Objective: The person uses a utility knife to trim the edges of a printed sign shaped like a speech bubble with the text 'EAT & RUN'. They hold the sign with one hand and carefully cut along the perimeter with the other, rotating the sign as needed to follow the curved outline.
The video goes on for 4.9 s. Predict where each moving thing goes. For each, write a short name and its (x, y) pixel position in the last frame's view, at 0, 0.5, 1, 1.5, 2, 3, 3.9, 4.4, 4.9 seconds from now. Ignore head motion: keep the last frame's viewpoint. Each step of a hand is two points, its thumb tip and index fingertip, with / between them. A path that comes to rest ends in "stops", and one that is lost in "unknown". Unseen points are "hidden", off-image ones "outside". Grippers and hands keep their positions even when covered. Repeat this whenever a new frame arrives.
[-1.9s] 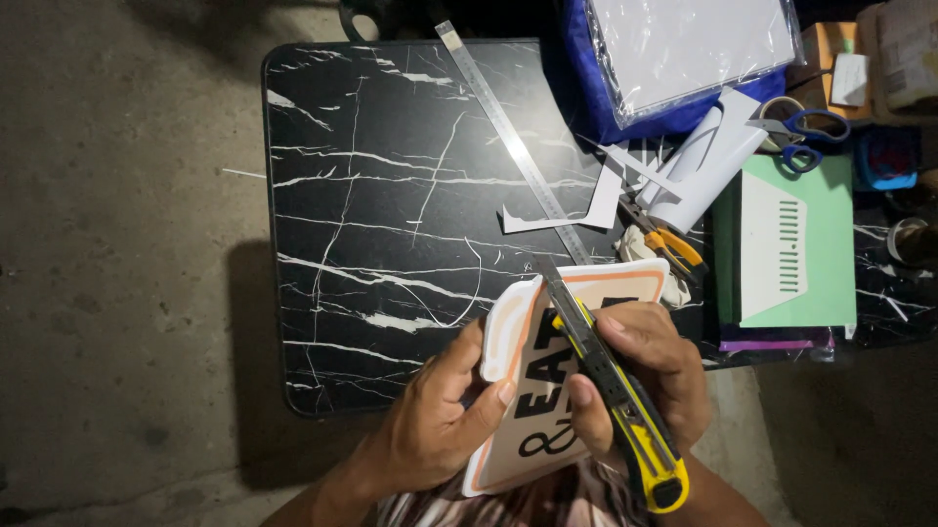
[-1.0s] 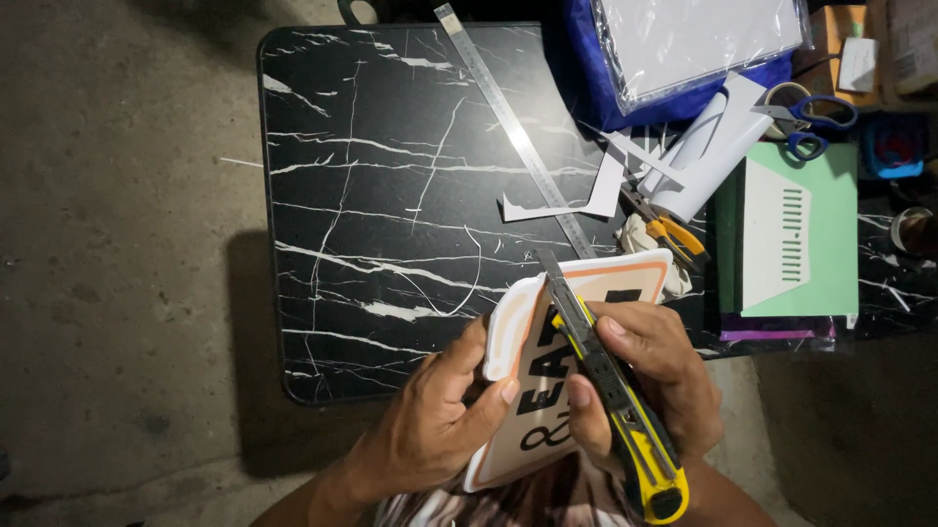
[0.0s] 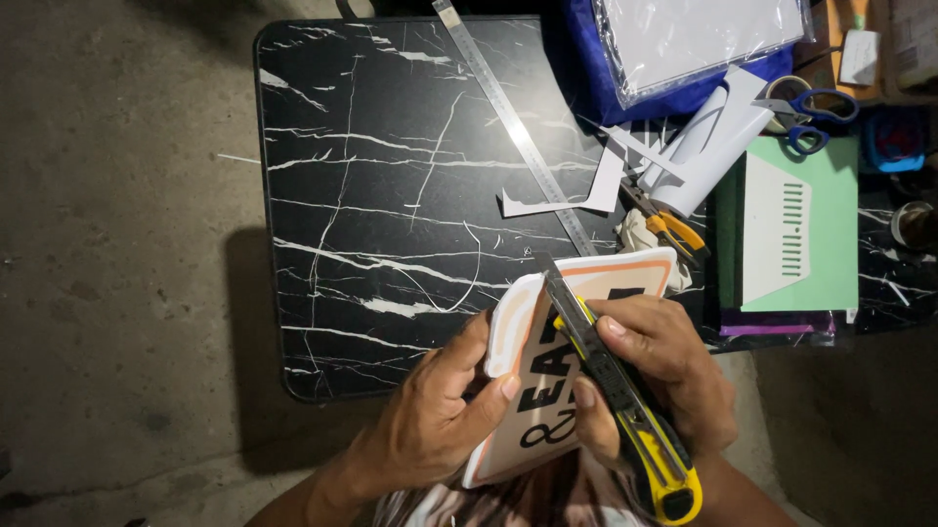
EAT & RUN speech bubble sign: (558, 370) (559, 371) (566, 367) (556, 372) (551, 373) (570, 376) (573, 372) (583, 385) (579, 385)
yellow and black utility knife: (624, 397) (628, 400) (605, 396) (585, 398) (600, 399) (647, 411) (752, 393) (662, 266) (648, 211)
left hand: (515, 377)/(529, 312) (515, 380)/(523, 300) (501, 383)/(524, 321) (507, 388)/(528, 316) (507, 386)/(526, 309) (521, 393)/(533, 312) (519, 385)/(533, 305) (530, 394)/(550, 320) (524, 391)/(537, 306)
right hand: (581, 365)/(615, 319) (584, 365)/(610, 321) (578, 411)/(585, 390) (556, 406)/(549, 380) (593, 417)/(563, 377) (610, 408)/(648, 358) (692, 385)/(762, 318) (616, 325)/(594, 253) (576, 277)/(556, 203)

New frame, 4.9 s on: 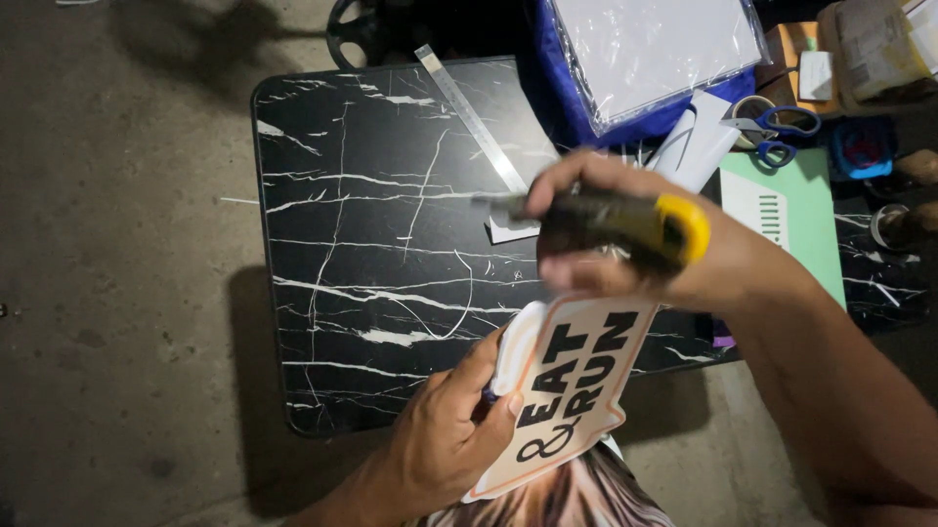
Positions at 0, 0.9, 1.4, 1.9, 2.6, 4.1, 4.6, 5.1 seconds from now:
EAT & RUN speech bubble sign: (567, 388) (537, 364) (550, 356) (522, 345) (552, 336) (565, 339) stops
yellow and black utility knife: (608, 224) (626, 254) (638, 295) (642, 343) (664, 326) (639, 282) (608, 295) (599, 307)
left hand: (517, 397)/(524, 318) (482, 327)/(489, 298) (476, 328)/(496, 317) (456, 349)/(461, 337) (471, 289)/(448, 253) (591, 323)/(576, 312) (578, 315)/(571, 313) (585, 315)/(578, 311)
right hand: (552, 286)/(531, 223) (630, 245)/(604, 240) (612, 298)/(617, 273) (613, 334)/(615, 314) (624, 329)/(628, 297) (657, 279)/(624, 280) (621, 298)/(601, 297) (614, 301)/(603, 304)

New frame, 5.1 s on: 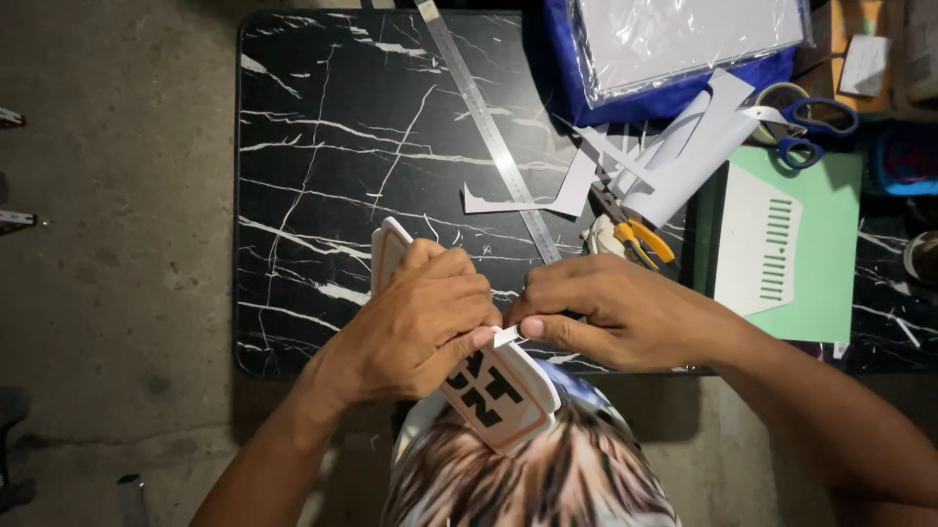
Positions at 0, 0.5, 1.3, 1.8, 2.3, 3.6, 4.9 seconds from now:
left hand: (491, 341)/(489, 333) (495, 332)/(489, 331) (490, 330)/(482, 328) (488, 329)/(480, 326) (487, 328)/(480, 328) (481, 329)/(474, 333) (477, 327)/(469, 334)

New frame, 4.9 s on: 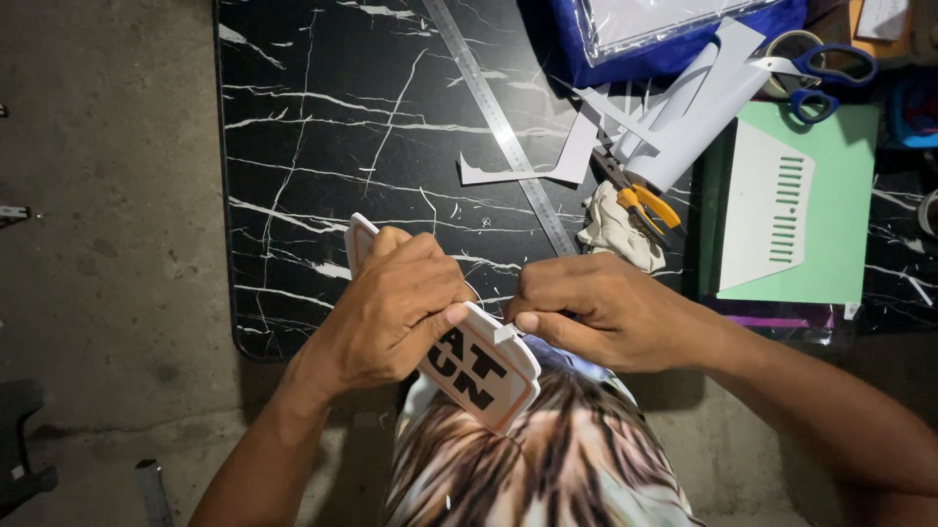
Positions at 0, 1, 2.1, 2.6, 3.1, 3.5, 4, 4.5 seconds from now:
yellow and black utility knife: (509, 331) (502, 329) (517, 329) (498, 333) (498, 333) (496, 333) (499, 334) (518, 355)
left hand: (472, 309)/(466, 317) (464, 308)/(453, 311) (458, 306)/(454, 311) (457, 307)/(455, 314) (458, 307)/(454, 312) (457, 306)/(455, 314) (461, 309)/(456, 316) (451, 302)/(452, 313)
right hand: (522, 322)/(530, 327) (514, 319)/(523, 322) (531, 317)/(532, 325) (510, 323)/(516, 326) (511, 323)/(513, 320) (510, 323)/(514, 320) (511, 324)/(515, 324) (532, 341)/(532, 343)

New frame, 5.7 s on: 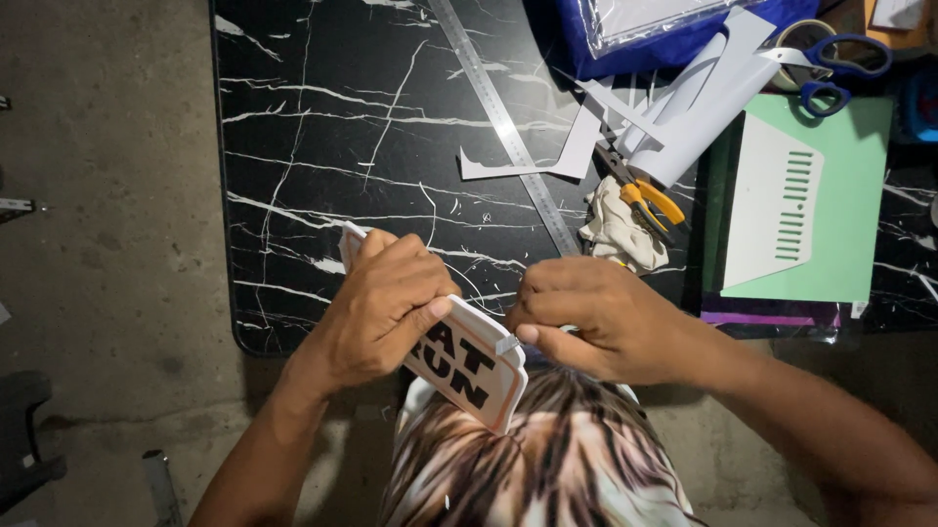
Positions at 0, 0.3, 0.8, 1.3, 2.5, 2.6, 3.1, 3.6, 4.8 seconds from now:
yellow and black utility knife: (510, 343) (515, 328) (500, 326) (503, 329) (504, 338) (505, 338) (499, 332) (506, 328) (495, 333)
right hand: (522, 332)/(523, 331) (528, 318)/(528, 324) (511, 319)/(513, 313) (517, 321)/(518, 317) (519, 328)/(516, 325) (520, 328)/(519, 325) (516, 327)/(516, 322) (522, 320)/(516, 317) (510, 325)/(504, 321)

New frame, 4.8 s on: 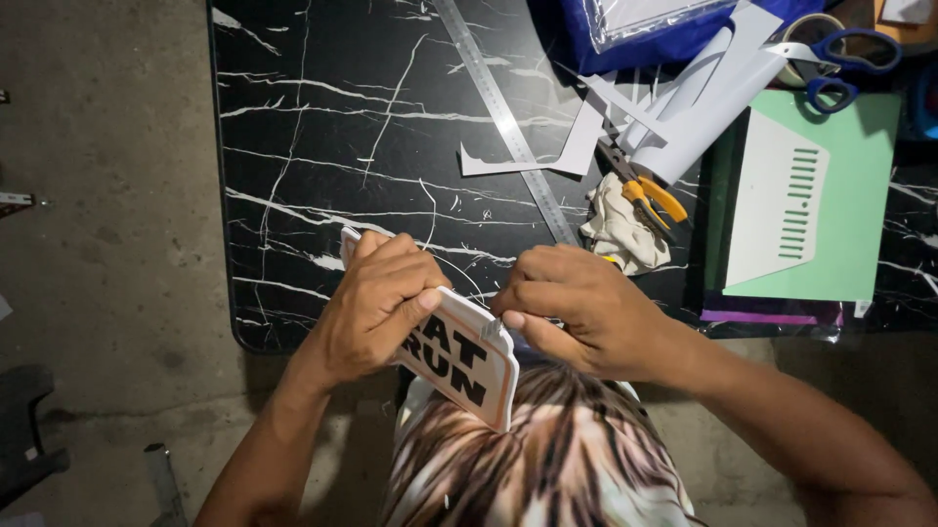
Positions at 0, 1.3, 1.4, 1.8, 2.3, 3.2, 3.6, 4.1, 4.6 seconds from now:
EAT & RUN speech bubble sign: (432, 331) (422, 326) (425, 326) (430, 360) (435, 363) (444, 362) stops
yellow and black utility knife: (495, 326) (534, 295) (537, 287) (558, 274) (552, 243) (511, 300) (512, 303) (516, 304) (520, 307)
left hand: (441, 295)/(437, 305) (419, 264)/(421, 274) (419, 259)/(423, 264) (445, 283)/(439, 294) (464, 305)/(456, 276) (477, 302)/(454, 303) stops
right hand: (510, 319)/(504, 315) (543, 285)/(523, 290) (544, 274)/(521, 281) (503, 302)/(515, 244) (561, 238)/(540, 235) (525, 287)/(517, 301) (528, 289)/(520, 306) (530, 292)/(519, 307) (536, 296)/(522, 313)

